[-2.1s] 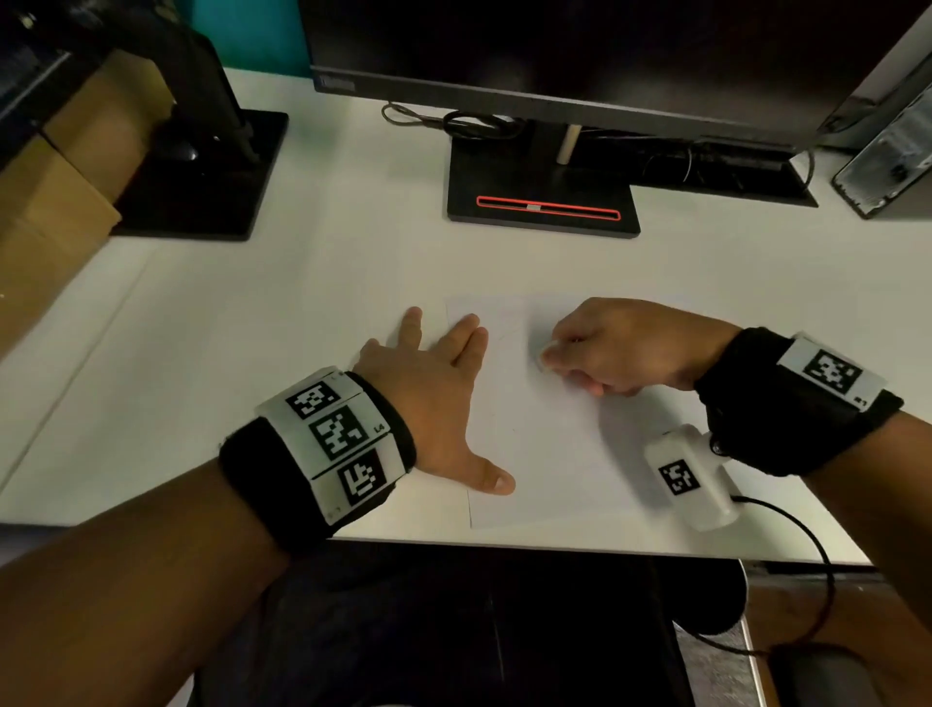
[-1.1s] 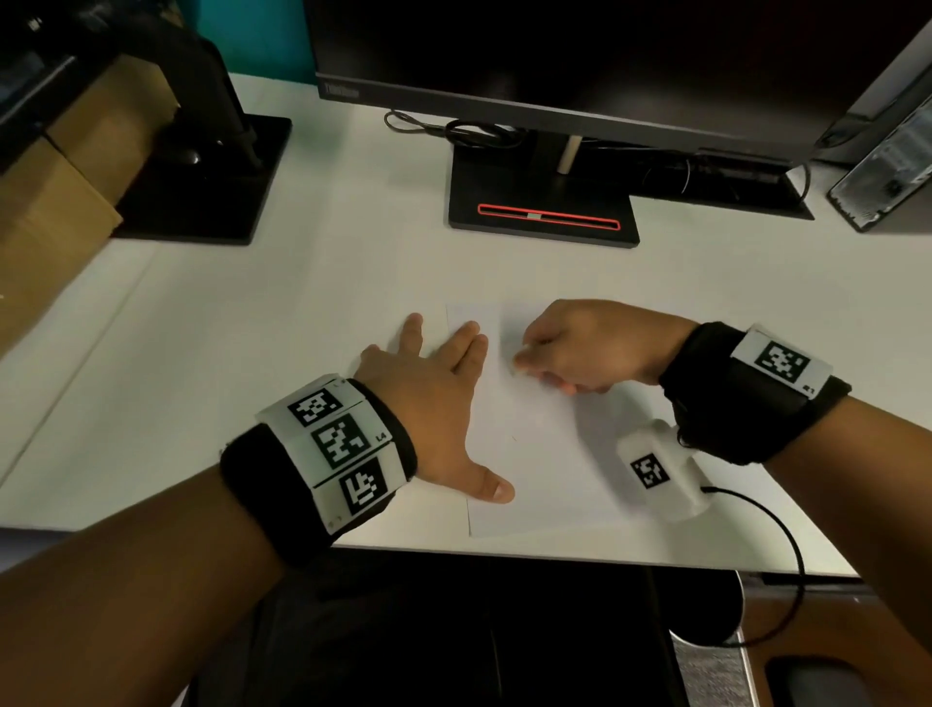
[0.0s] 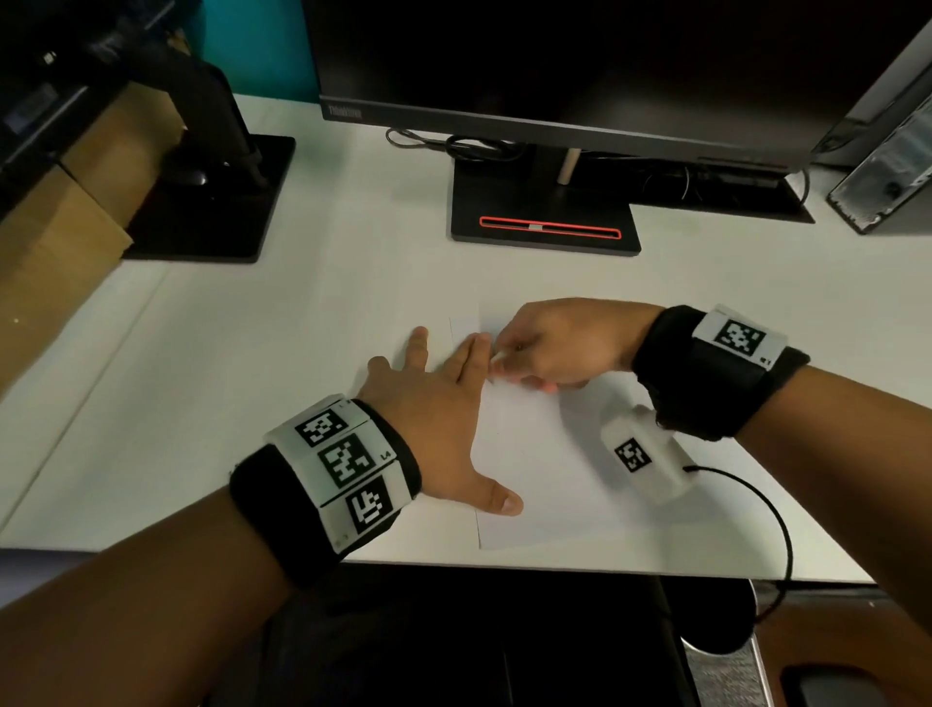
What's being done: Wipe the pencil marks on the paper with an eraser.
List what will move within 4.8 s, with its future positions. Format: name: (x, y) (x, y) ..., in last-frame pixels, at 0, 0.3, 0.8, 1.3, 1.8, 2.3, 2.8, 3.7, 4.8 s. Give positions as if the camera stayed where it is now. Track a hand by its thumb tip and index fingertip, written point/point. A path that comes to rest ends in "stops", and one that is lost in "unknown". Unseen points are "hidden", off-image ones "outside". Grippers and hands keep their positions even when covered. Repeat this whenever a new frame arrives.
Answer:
small white eraser: (494, 373) (501, 368) (534, 348) (561, 349) (541, 375) (558, 353) (545, 367) (559, 344) (574, 322)
left hand: (519, 506)/(481, 341) (519, 507)/(482, 340) (519, 509)/(484, 343) (520, 507)/(486, 352) (520, 506)/(486, 352) (520, 508)/(485, 353) (520, 506)/(486, 352) (521, 508)/(486, 353) (545, 421)/(502, 328)
right hand: (495, 361)/(532, 381) (507, 355)/(541, 375) (532, 342)/(568, 365) (559, 343)/(589, 367) (546, 365)/(577, 390) (553, 346)/(587, 371) (544, 354)/(585, 371) (561, 336)/(593, 356) (579, 308)/(602, 335)

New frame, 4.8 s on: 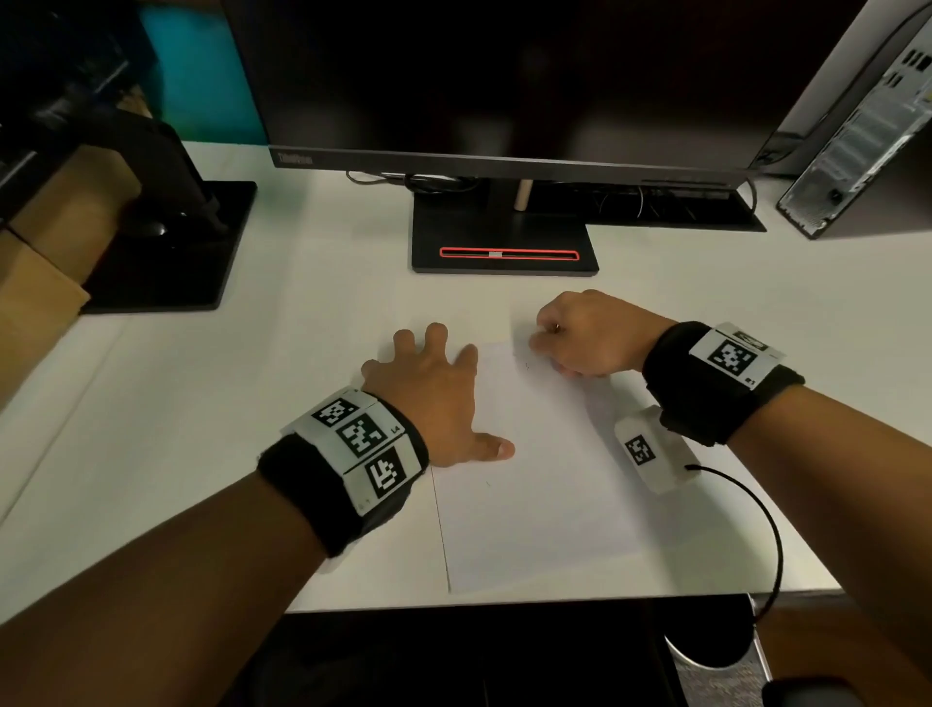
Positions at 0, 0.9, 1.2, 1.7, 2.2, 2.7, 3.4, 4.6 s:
small white eraser: (534, 347) (502, 391) (505, 380) (490, 380) (512, 360) (505, 354) (503, 358) (522, 387)
left hand: (510, 448)/(465, 357) (507, 452)/(455, 359) (508, 451)/(448, 356) stops
right hand: (538, 333)/(563, 358) (506, 379)/(541, 395) (509, 371)/(546, 383) (492, 371)/(528, 390) (511, 353)/(546, 372) (500, 344)/(538, 358) (505, 352)/(531, 374) (530, 382)/(555, 410)

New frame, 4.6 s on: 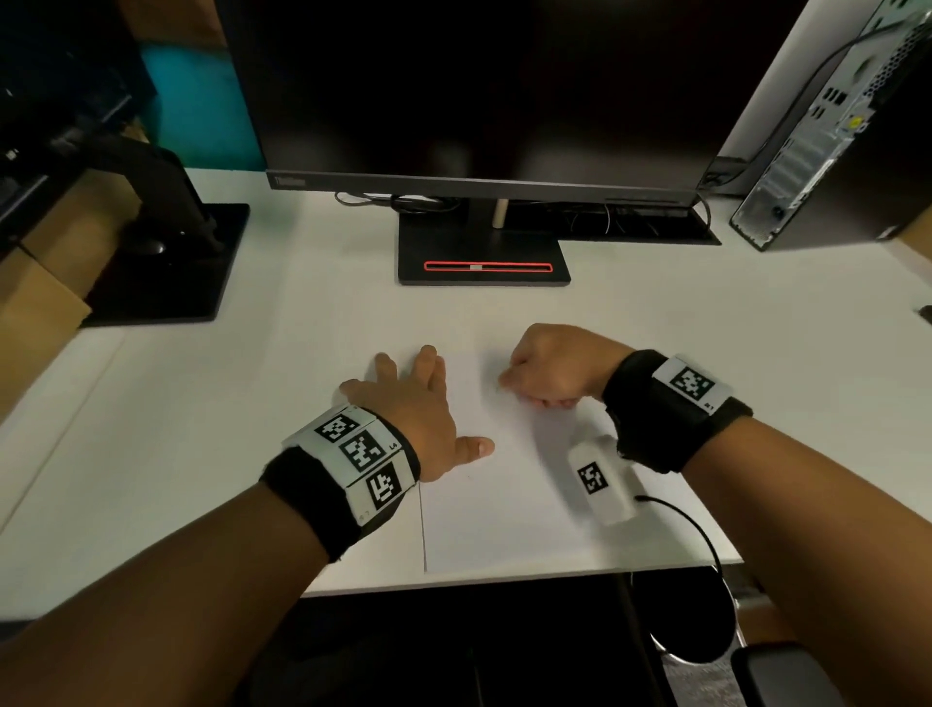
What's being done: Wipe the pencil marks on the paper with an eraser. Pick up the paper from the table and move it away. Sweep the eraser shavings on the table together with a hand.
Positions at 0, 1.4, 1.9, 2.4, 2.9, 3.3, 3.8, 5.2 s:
white sheet of paper: (536, 458) (562, 382) (605, 274) (623, 272) (574, 239) (282, 330) (221, 376) (221, 376)
small white eraser: (502, 385) (690, 345) (742, 266) (765, 276) (736, 237) (365, 336) (265, 382) (265, 382)
left hand: (487, 439)/(434, 357) (458, 326)/(480, 310) (493, 233)/(477, 158) (519, 229)/(479, 125) (460, 207)/(438, 139) (191, 368)/(180, 343) (137, 405)/(36, 415) unknown
right hand: (510, 380)/(534, 404) (689, 344)/(701, 379) (740, 277)/(718, 286) (761, 280)/(746, 278) (739, 232)/(727, 244) (368, 328)/(407, 349) (284, 340)/(309, 356) unknown

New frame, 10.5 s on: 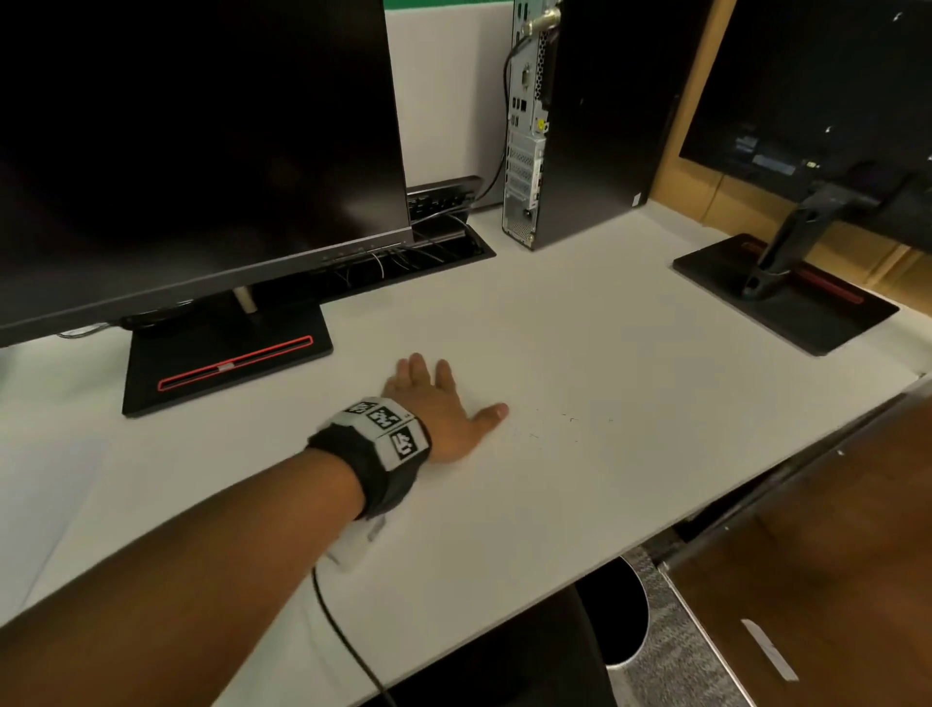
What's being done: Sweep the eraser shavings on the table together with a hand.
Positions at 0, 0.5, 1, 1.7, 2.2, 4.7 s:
dark eraser shavings: (553, 424) (553, 424) (543, 435) (528, 450) (528, 450) hidden

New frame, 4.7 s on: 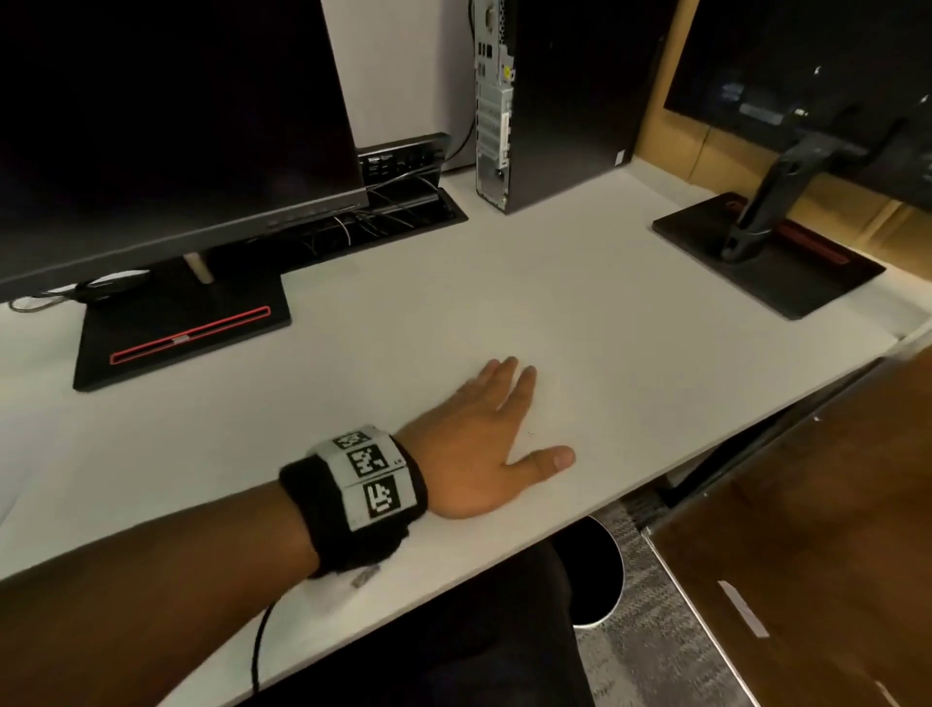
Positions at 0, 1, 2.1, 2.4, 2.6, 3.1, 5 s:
dark eraser shavings: hidden hidden hidden (525, 426) hidden hidden (595, 467)

